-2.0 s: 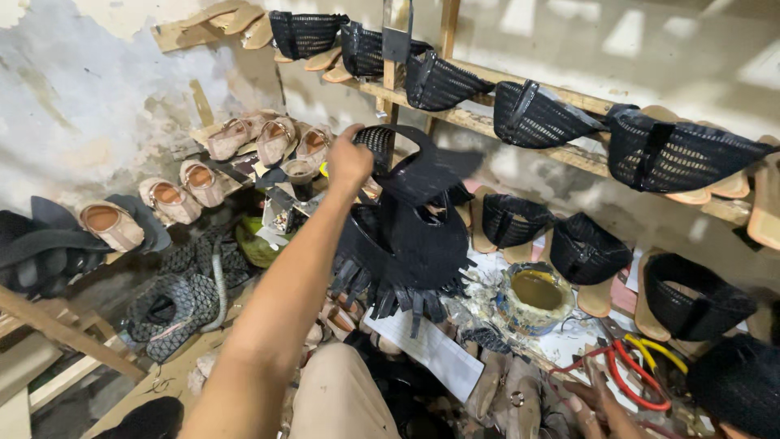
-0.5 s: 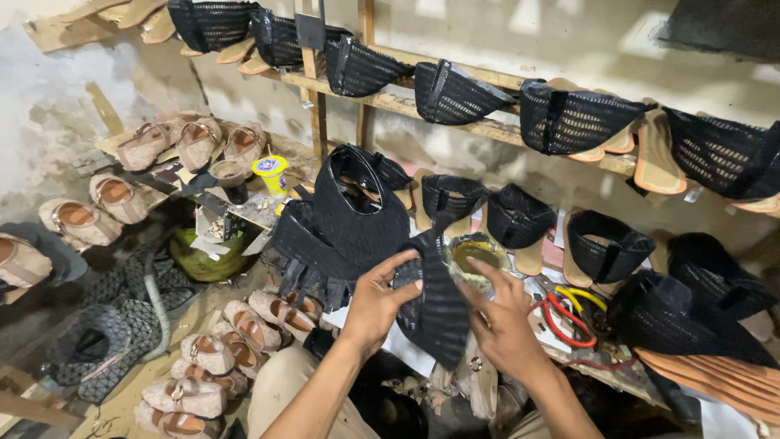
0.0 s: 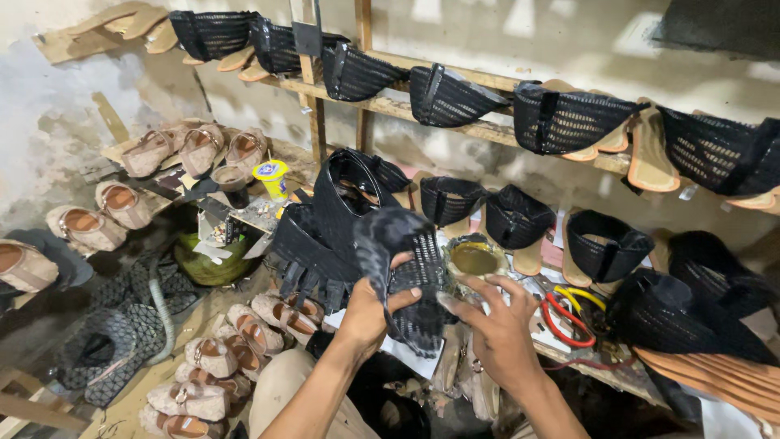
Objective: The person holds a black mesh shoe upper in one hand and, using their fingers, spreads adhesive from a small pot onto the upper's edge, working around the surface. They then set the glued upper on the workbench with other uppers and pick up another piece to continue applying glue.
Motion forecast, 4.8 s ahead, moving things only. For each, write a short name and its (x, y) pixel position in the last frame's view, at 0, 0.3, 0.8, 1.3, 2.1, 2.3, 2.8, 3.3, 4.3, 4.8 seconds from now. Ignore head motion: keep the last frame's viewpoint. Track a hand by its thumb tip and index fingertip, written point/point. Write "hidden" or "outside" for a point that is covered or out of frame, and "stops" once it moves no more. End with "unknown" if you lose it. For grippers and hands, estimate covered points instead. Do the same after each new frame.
black mesh shoe upper: (405, 278) (418, 291) (387, 340) (396, 338) (424, 319) (383, 348) (403, 338) (413, 340) (388, 342) (411, 335)
left hand: (419, 295)/(414, 258) (420, 300)/(418, 267) (410, 285)/(406, 261) (421, 289)/(421, 273) (410, 299)/(417, 281) (402, 286)/(401, 271) (408, 292)/(404, 268) (425, 302)/(421, 291) (415, 309)/(407, 269) (412, 298)/(396, 268)
right hand: (478, 318)/(448, 296) (485, 318)/(457, 285) (476, 295)/(489, 271) (478, 314)/(448, 281) (484, 315)/(453, 278) (474, 315)/(444, 295) (477, 267)/(480, 260) (485, 305)/(450, 276) (477, 306)/(436, 281) (467, 281)/(480, 259)

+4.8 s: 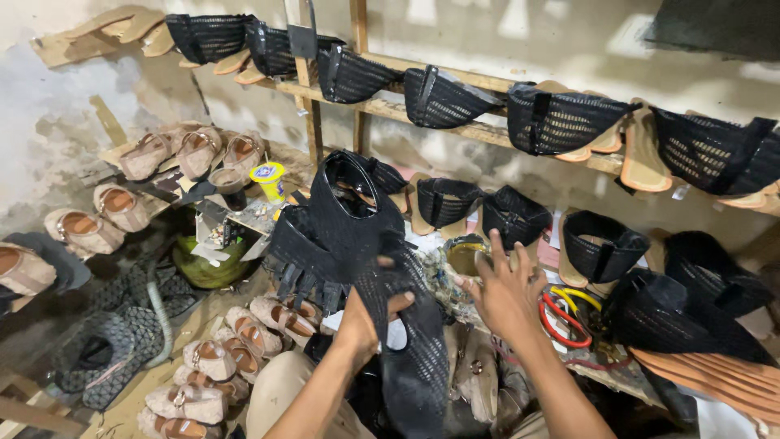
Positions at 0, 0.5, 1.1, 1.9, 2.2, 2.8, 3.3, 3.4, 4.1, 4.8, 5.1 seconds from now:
black mesh shoe upper: (408, 335) (411, 333) (409, 339) (416, 303) (398, 296) (414, 312) (412, 318) (410, 318) (382, 304) (384, 295) (393, 305)
left hand: (409, 299)/(393, 269) (418, 292)/(407, 260) (421, 301)/(413, 266) (414, 283)/(411, 290) (403, 290)/(395, 290) (424, 293)/(424, 294) (421, 302)/(413, 306) (418, 296)/(409, 299) (395, 279)/(392, 283) (408, 289)/(384, 306) (418, 300)/(395, 316)
right hand: (464, 282)/(476, 259) (464, 308)/(439, 281) (474, 321)/(443, 276) (445, 298)/(472, 251) (460, 273)/(473, 248) (478, 306)/(448, 282) (475, 311)/(444, 288) (475, 318)/(443, 295) (442, 316)/(459, 269) (466, 302)/(450, 288) (473, 304)/(441, 291)

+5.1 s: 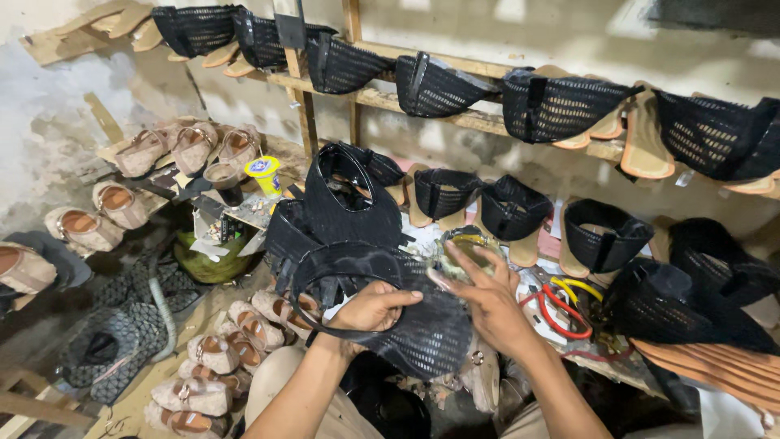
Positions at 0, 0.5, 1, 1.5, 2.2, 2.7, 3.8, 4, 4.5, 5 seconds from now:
black mesh shoe upper: (390, 299) (363, 287) (360, 284) (365, 290) (362, 289) (359, 288) (357, 287) (348, 290) (372, 300) (375, 301)
left hand: (416, 293)/(393, 309) (409, 290)/(417, 296) (407, 289)/(414, 284) (409, 297)/(389, 303) (403, 268)/(412, 266) (405, 282)/(415, 266) (403, 280)/(413, 264) (393, 261)/(397, 265) (407, 275)/(411, 258) (399, 262)/(403, 251)
right hand: (471, 296)/(438, 284) (452, 305)/(461, 262) (475, 295)/(481, 270) (479, 309)/(441, 291) (454, 289)/(475, 250) (472, 262)/(472, 255) (470, 308)/(445, 270) (464, 296)/(466, 263) (448, 301)/(433, 265) (435, 304)/(455, 266)

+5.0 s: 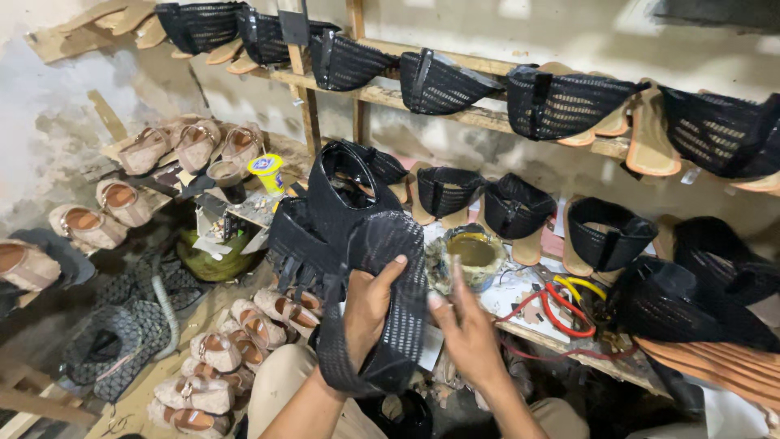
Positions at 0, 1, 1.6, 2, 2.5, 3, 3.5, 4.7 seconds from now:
black mesh shoe upper: (378, 299) (390, 298) (386, 301) (399, 302) (399, 294) (393, 303) (403, 277) (400, 268)
left hand: (402, 260)/(406, 249) (412, 284)/(400, 280) (405, 272)/(411, 269) (420, 281)/(424, 272) (416, 273)/(415, 271) (414, 282)/(400, 291) (417, 267)/(418, 257) (412, 273)/(403, 258)
right hand: (438, 302)/(458, 264) (461, 299)/(438, 270) (462, 265)/(468, 255) (465, 293)/(443, 260) (468, 317)/(445, 275) (471, 292)/(440, 256) (443, 301)/(470, 254) (469, 284)/(469, 256)

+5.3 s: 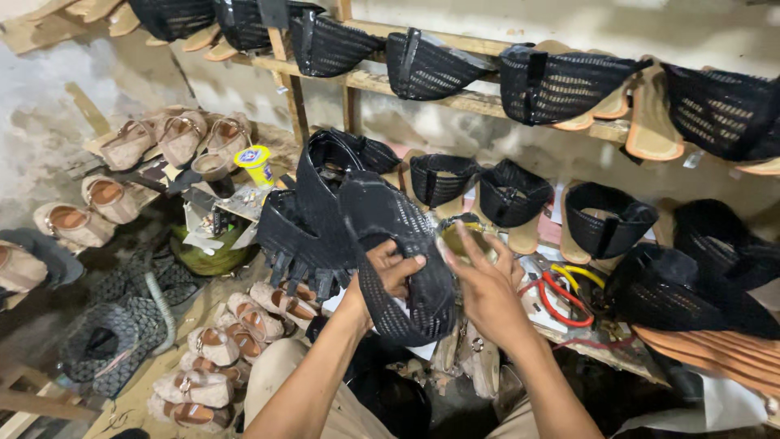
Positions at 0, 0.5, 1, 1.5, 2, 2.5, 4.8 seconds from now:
black mesh shoe upper: (400, 256) (385, 251) (384, 248) (391, 256) (364, 247) (286, 217) outside
left hand: (420, 260)/(417, 248) (411, 255)/(410, 242) (404, 257)/(383, 239) (414, 271)/(419, 250) (383, 241)/(366, 225) (277, 272)/(289, 259) outside
right hand: (462, 281)/(445, 259) (467, 311)/(441, 287) (473, 326)/(442, 309) (467, 314)/(434, 287) (432, 328)/(482, 274) (311, 285)/(392, 214) unknown

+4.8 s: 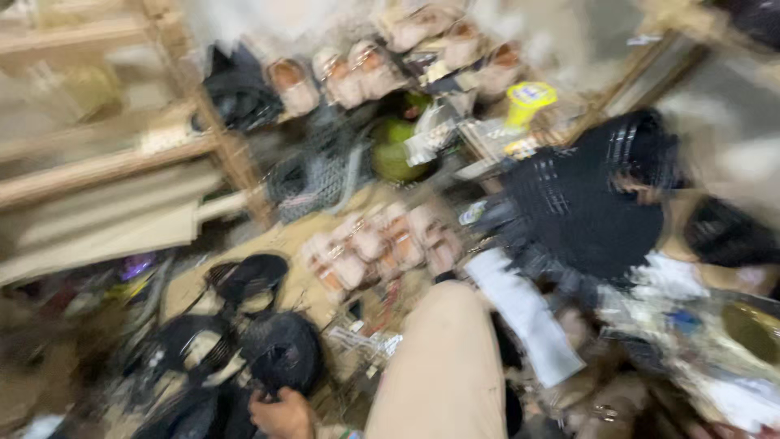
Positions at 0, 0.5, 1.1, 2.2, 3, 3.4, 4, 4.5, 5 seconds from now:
black mesh shoe upper: (603, 201) (635, 206) (615, 174) (301, 198) (345, 310) (364, 349) (474, 331) (636, 365) (664, 338)
left hand: (280, 370)/(255, 375) (658, 156)/(630, 104) (599, 109)/(600, 68) (359, 173)/(343, 177) (424, 269)/(426, 266) (454, 298)/(453, 290) (546, 374)/(548, 347) (680, 344)/(679, 322) (713, 298)/(717, 288)

